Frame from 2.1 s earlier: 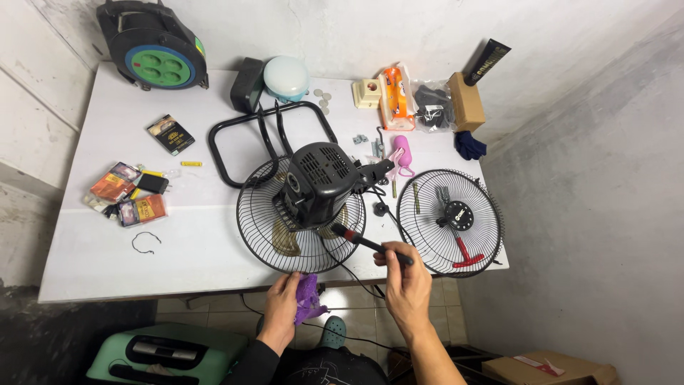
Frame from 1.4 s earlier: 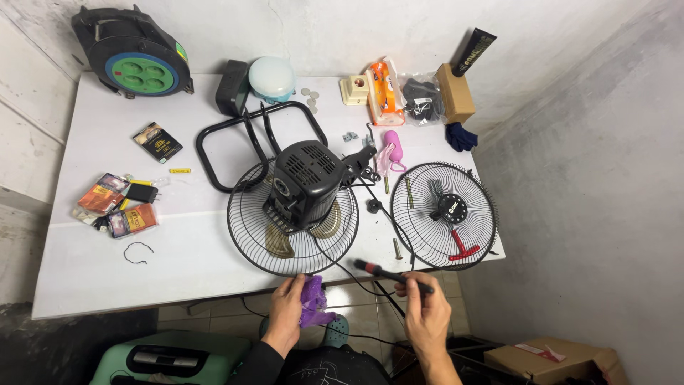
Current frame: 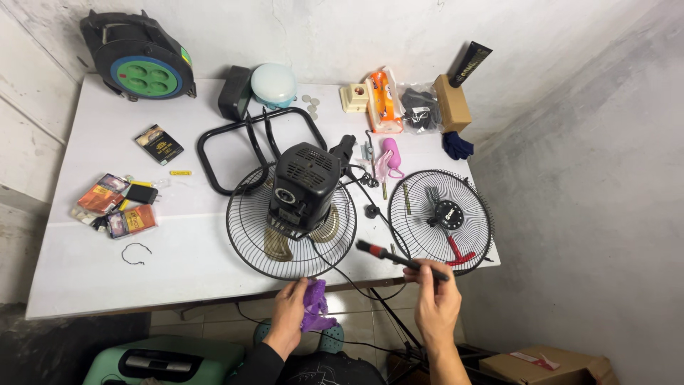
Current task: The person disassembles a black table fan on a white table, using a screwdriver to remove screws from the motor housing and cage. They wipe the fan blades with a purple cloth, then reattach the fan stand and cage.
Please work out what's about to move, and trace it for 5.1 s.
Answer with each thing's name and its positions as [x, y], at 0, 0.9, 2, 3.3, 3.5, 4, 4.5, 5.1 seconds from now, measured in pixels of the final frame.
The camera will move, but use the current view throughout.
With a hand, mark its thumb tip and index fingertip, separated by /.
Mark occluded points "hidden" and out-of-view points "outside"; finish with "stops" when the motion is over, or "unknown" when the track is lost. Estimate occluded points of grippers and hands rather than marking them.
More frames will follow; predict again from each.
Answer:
black brush with red collar: [402, 260] [385, 247] [376, 239] [390, 241] [378, 236] [388, 246] [399, 264] [375, 240]
left hand: [303, 280]/[313, 281] [295, 280]/[304, 280] [285, 279]/[298, 281] [302, 282]/[313, 284] [294, 282]/[305, 284] [289, 282]/[300, 282] [292, 280]/[302, 283] [297, 280]/[306, 283]
right hand: [425, 267]/[420, 262] [408, 251]/[403, 249] [406, 243]/[398, 241] [423, 247]/[416, 246] [409, 239]/[403, 237] [416, 246]/[411, 248] [420, 266]/[416, 265] [402, 243]/[395, 242]

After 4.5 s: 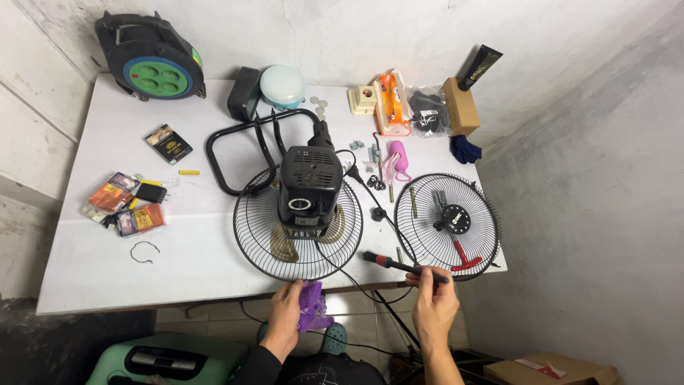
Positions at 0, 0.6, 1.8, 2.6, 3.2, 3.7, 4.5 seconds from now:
black brush with red collar: [405, 267] [380, 243] [404, 250] [393, 255] [411, 254] [386, 240] [409, 264]
purple cloth: [312, 308] [318, 310] [332, 313] [320, 311] [328, 313] [310, 311] [313, 310]
left hand: [298, 282]/[308, 285] [303, 282]/[311, 285] [325, 281]/[336, 285] [303, 285]/[311, 285] [318, 285]/[329, 287] [297, 286]/[306, 287] [299, 285]/[308, 287]
right hand: [426, 269]/[422, 268] [407, 246]/[401, 246] [434, 261]/[428, 256] [420, 259]/[414, 259] [441, 262]/[435, 260] [411, 241]/[407, 241] [429, 264]/[426, 265]

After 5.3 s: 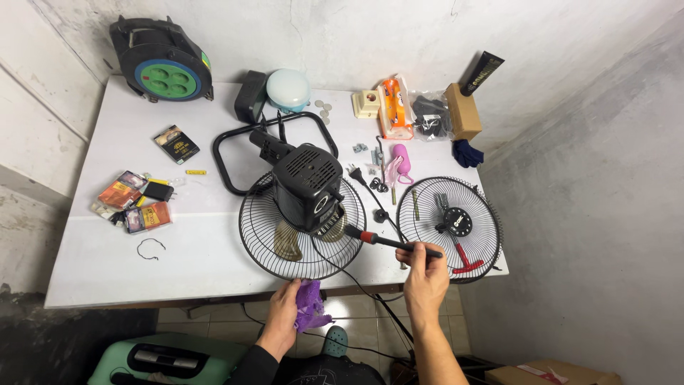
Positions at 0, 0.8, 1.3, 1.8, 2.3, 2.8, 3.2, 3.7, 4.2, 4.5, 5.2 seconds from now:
black brush with red collar: [392, 243] [415, 267] [417, 265] [425, 246] [376, 160] [332, 150] [338, 137] [323, 157] [325, 157] [341, 123] [322, 104]
purple cloth: [310, 306] [322, 307] [320, 309] [289, 313] [298, 304] stops
left hand: [295, 282]/[306, 282] [307, 281]/[318, 284] [307, 283]/[317, 283] [271, 282]/[282, 286] [278, 268]/[283, 270] [282, 266]/[285, 268] stops
right hand: [420, 245]/[415, 245] [443, 271]/[438, 269] [448, 268]/[441, 265] [465, 261]/[457, 252] [405, 142]/[399, 143] [331, 138]/[342, 136] [334, 133]/[345, 128] [321, 142]/[332, 143] [336, 131]/[336, 135] [353, 102]/[359, 97] [312, 107]/[316, 104]

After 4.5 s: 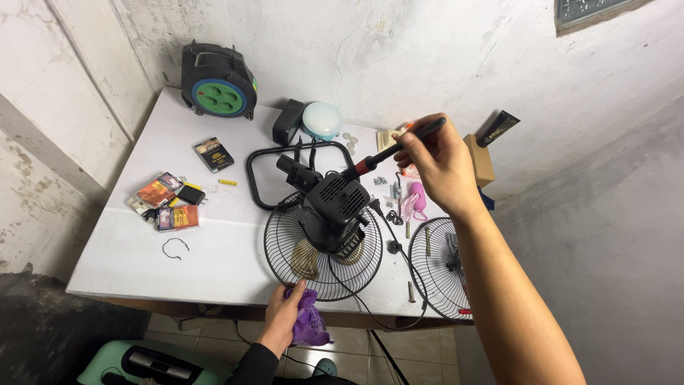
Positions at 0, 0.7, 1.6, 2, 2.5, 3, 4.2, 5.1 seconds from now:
black brush with red collar: [391, 151] [372, 133] [345, 151] [337, 156] [352, 142] [332, 166] [340, 176] [360, 207]
right hand: [406, 134]/[409, 132] [363, 134]/[366, 133] [336, 156]/[341, 159] [328, 162]/[333, 162] [344, 142]/[349, 142] [324, 172]/[330, 170] [332, 182]/[334, 181] [352, 208]/[350, 204]

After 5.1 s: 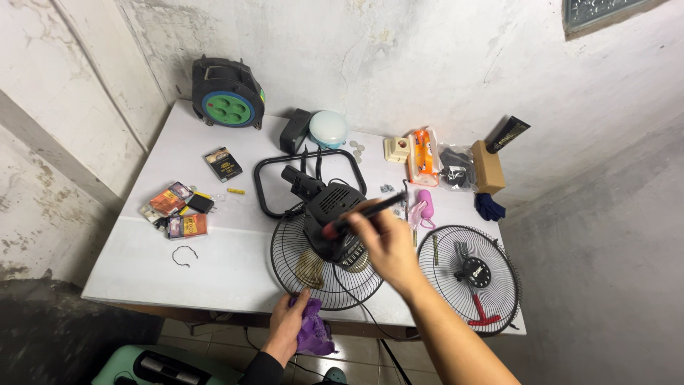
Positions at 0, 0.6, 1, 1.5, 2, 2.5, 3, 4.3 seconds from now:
black brush with red collar: [363, 215] [386, 216] [387, 236] [446, 263] [447, 250] [455, 216] [443, 217] [440, 219]
purple cloth: [312, 329] [312, 331] [317, 325] [317, 331] [322, 343] [323, 339] [327, 335] [515, 289]
left hand: [305, 290]/[309, 295] [304, 289]/[309, 293] [305, 289]/[309, 296] [298, 300]/[298, 299] [296, 310]/[298, 313] [293, 314]/[294, 317] [298, 312]/[300, 315] [347, 298]/[348, 296]
right hand: [355, 216]/[354, 212] [378, 214]/[380, 209] [377, 237]/[375, 233] [441, 268]/[439, 257] [435, 269]/[440, 251] [435, 232]/[442, 224] [430, 235]/[430, 222] [496, 302]/[489, 292]

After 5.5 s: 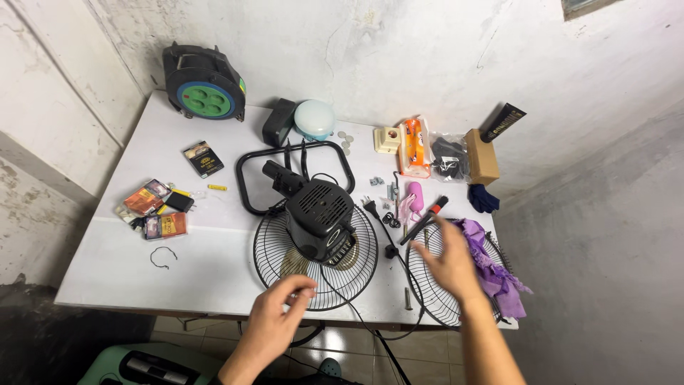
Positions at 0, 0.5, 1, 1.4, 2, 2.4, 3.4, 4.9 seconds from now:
black fan motor with rear cage and blades: [317, 234] [315, 234] [317, 229] [329, 245] [398, 275] [401, 297] [299, 250] [306, 255]
right hand: [411, 247]/[435, 214] [304, 246]/[338, 180] [307, 235]/[339, 185] [323, 250]/[358, 198] [394, 296]/[464, 236] [409, 334]/[492, 287] [336, 293]/[361, 224] [340, 284]/[342, 240]

